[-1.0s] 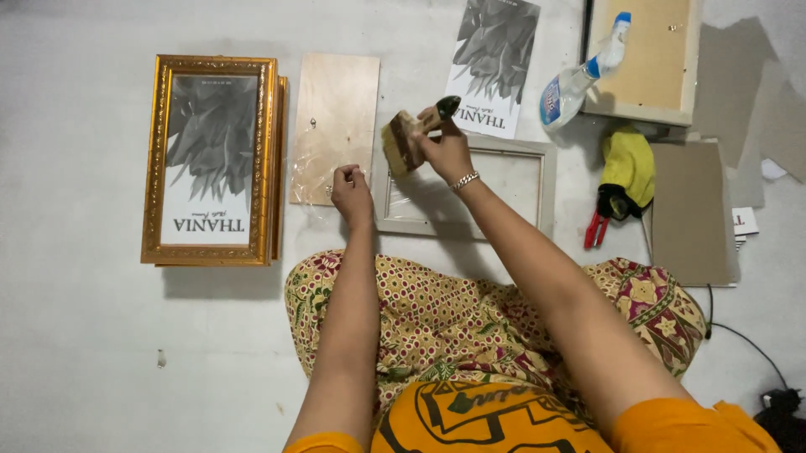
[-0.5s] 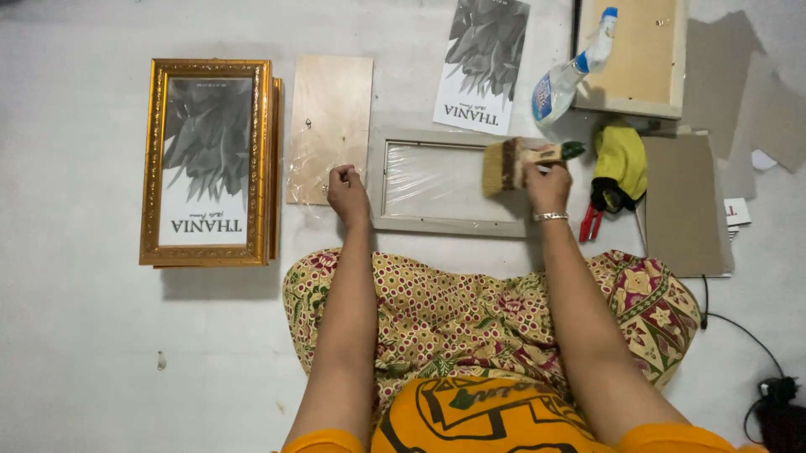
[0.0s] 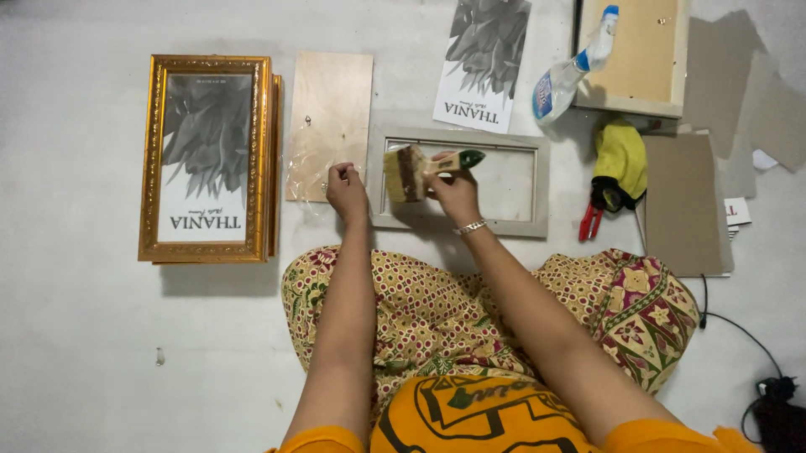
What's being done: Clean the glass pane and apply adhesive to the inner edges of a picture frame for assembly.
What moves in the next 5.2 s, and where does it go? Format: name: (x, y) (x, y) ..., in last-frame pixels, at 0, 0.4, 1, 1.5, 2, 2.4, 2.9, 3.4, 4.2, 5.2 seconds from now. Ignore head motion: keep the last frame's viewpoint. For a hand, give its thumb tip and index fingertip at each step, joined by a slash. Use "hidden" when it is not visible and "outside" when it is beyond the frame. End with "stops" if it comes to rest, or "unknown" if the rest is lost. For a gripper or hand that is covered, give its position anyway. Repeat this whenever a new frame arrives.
wide paintbrush with green-tipped wooden handle: (423, 169) (507, 176) (418, 186) (566, 186) (562, 176) (413, 189) (477, 200) (527, 183) (484, 122) (413, 173)
right hand: (428, 176)/(437, 162) (509, 182)/(517, 179) (420, 188)/(427, 176) (560, 195)/(567, 194) (549, 181)/(558, 174) (418, 191)/(419, 169) (485, 199)/(480, 187) (529, 182)/(528, 172) (484, 138)/(485, 122) (414, 171)/(414, 160)

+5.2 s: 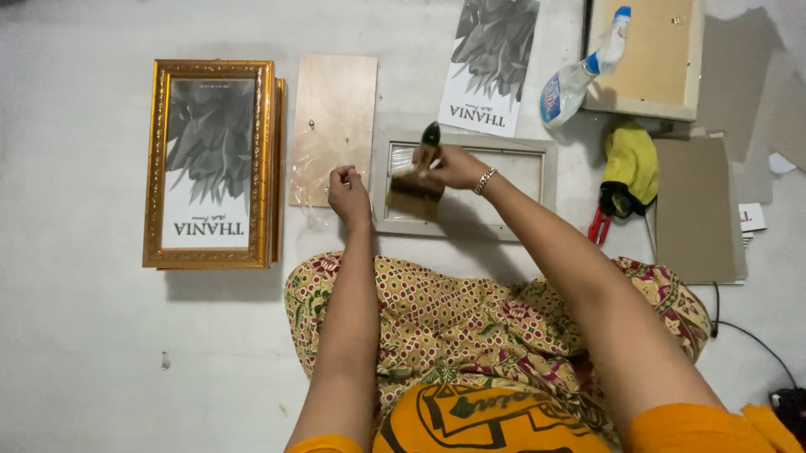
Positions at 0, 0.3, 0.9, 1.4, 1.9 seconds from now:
wide paintbrush with green-tipped wooden handle: (418, 180) (471, 131) (591, 175) (589, 180) (582, 181)
right hand: (419, 178)/(419, 166) (474, 135)/(476, 130) (595, 188)/(577, 184) (585, 204)/(574, 192) (585, 65)/(623, 47)

